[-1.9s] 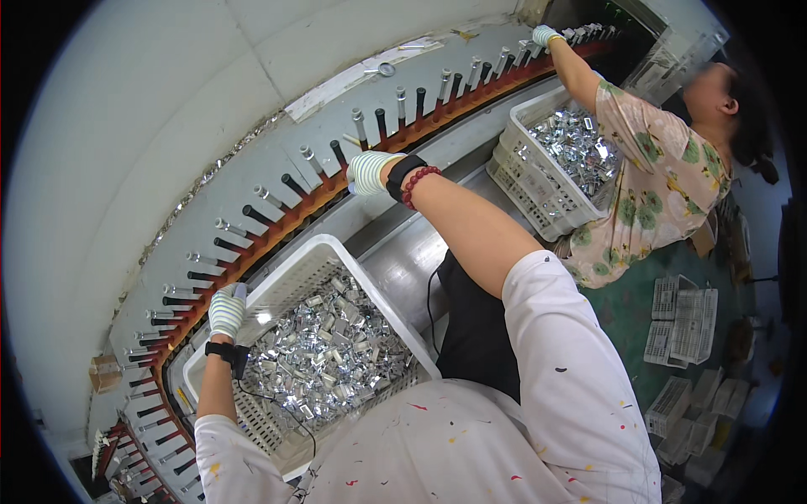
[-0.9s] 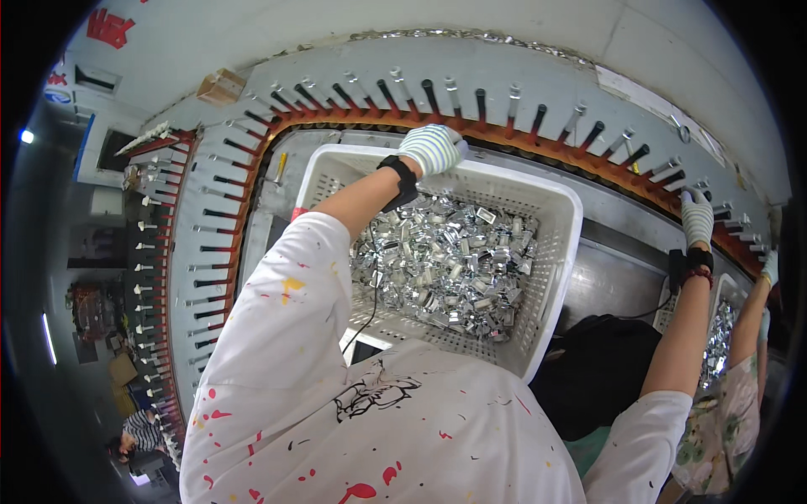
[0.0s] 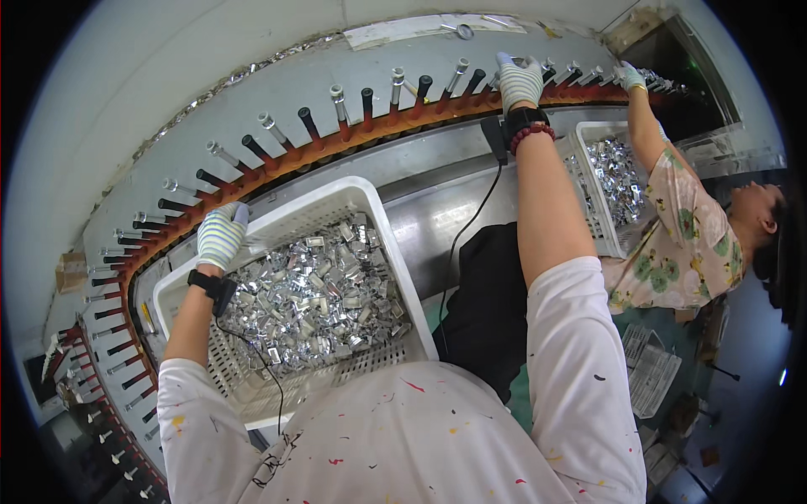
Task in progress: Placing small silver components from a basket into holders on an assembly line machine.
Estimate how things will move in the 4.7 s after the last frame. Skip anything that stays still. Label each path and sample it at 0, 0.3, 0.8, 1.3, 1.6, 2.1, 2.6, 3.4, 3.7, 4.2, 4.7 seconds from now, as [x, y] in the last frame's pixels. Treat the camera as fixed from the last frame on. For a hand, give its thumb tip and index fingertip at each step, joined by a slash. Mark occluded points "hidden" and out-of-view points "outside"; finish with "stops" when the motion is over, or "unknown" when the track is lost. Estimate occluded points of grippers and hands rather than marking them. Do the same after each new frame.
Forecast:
small silver component: hidden [478, 48] [423, 63] [346, 133] hidden hidden hidden hidden hidden hidden hidden
small silver component: hidden hidden hidden hidden hidden hidden hidden [516, 3] [516, 3] [469, 23] [446, 35]
left hand: [242, 208]/[240, 209] [242, 204]/[241, 206] [245, 200]/[243, 202] [252, 193]/[249, 196] [245, 201]/[240, 202] [243, 195]/[245, 199] unknown
right hand: [500, 53]/[523, 58] [464, 49]/[478, 48] [421, 68]/[416, 48] [359, 113]/[347, 104] [318, 118]/[322, 153] [451, 42]/[461, 30] [435, 59]/[446, 53] [308, 127]/[317, 111] [311, 135]/[322, 129] [479, 53]/[487, 38] [437, 55]/[437, 49]

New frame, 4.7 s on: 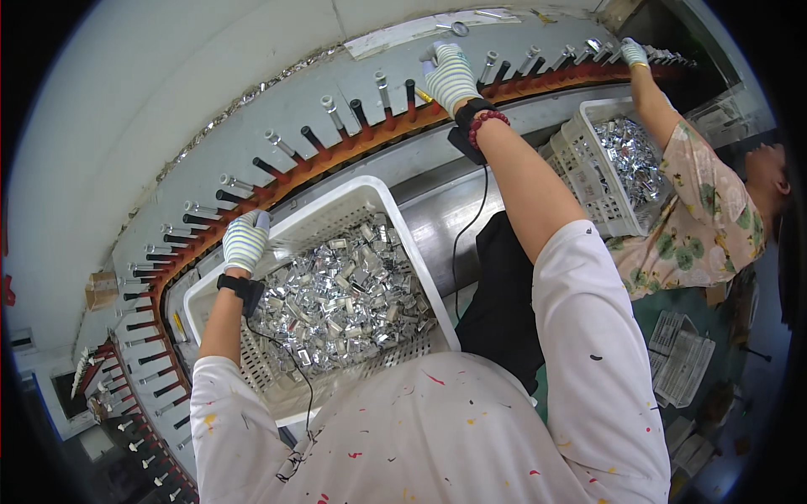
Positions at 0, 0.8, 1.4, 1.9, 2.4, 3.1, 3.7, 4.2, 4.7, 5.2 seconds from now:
left hand: [263, 213]/[264, 215] [267, 206]/[264, 208] [266, 208]/[269, 211] [269, 203]/[270, 207] [272, 194]/[269, 195] [252, 203]/[252, 208] [256, 283]/[262, 273] [263, 296]/[267, 280] [314, 115]/[304, 91] [298, 127]/[314, 105]
right hand: [428, 63]/[428, 56] [346, 145]/[354, 145] [508, 35]/[511, 24] [475, 57]/[475, 52] [456, 59]/[466, 55] [362, 179]/[347, 158] [389, 172]/[344, 144] [388, 177]/[340, 147] [361, 203]/[344, 171] [363, 299]/[352, 282]

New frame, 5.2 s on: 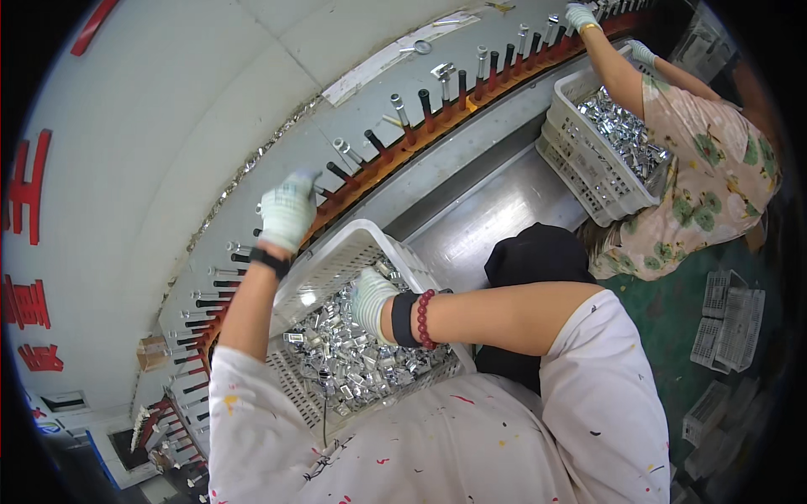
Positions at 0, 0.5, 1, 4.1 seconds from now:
small silver component: [443, 71] [443, 71] [376, 120] hidden
left hand: [313, 186]/[322, 171] [363, 212]/[364, 197] [375, 129]/[374, 126] [381, 103]/[378, 103]
right hand: [375, 315]/[368, 305] [399, 357]/[391, 349] [379, 353]/[373, 338] [387, 362]/[381, 352]

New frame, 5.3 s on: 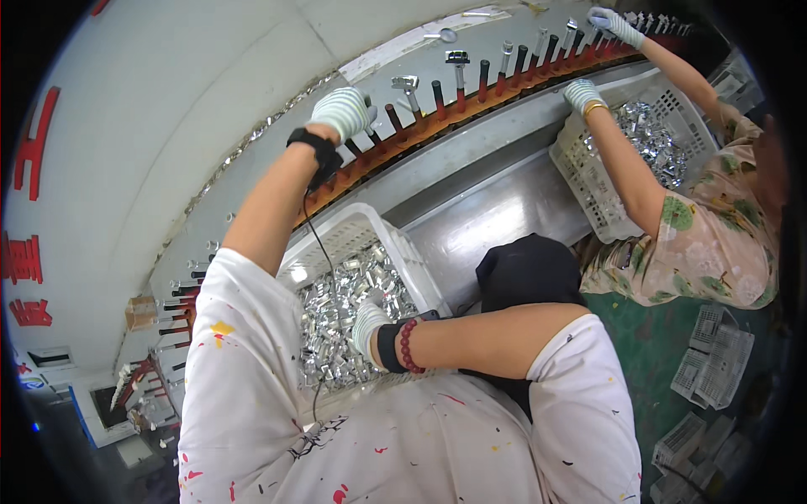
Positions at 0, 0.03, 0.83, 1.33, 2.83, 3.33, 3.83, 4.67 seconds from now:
small silver component: hidden hidden hidden hidden [492, 43] [492, 43] [387, 65] hidden
left hand: [379, 112]/[363, 109] [379, 114]/[366, 110] [351, 182]/[346, 156] [355, 224]/[338, 218] [349, 116]/[348, 119] [366, 240]/[364, 228] [415, 79]/[401, 74] [373, 165]/[370, 153]
right hand: [383, 350]/[368, 337] [384, 351]/[369, 337] [389, 357]/[376, 346] [398, 352]/[391, 342] [378, 343]/[372, 334] [358, 318]/[333, 318] unknown

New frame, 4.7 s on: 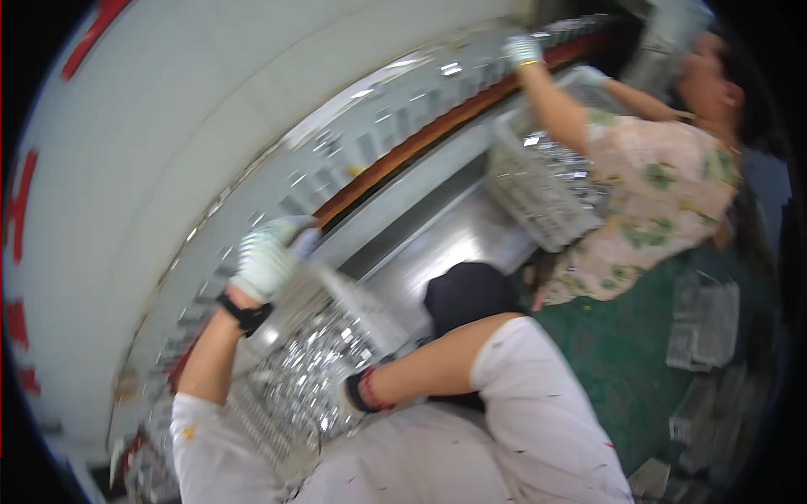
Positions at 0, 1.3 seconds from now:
left hand: [314, 233]/[310, 223] [341, 155]/[339, 148]

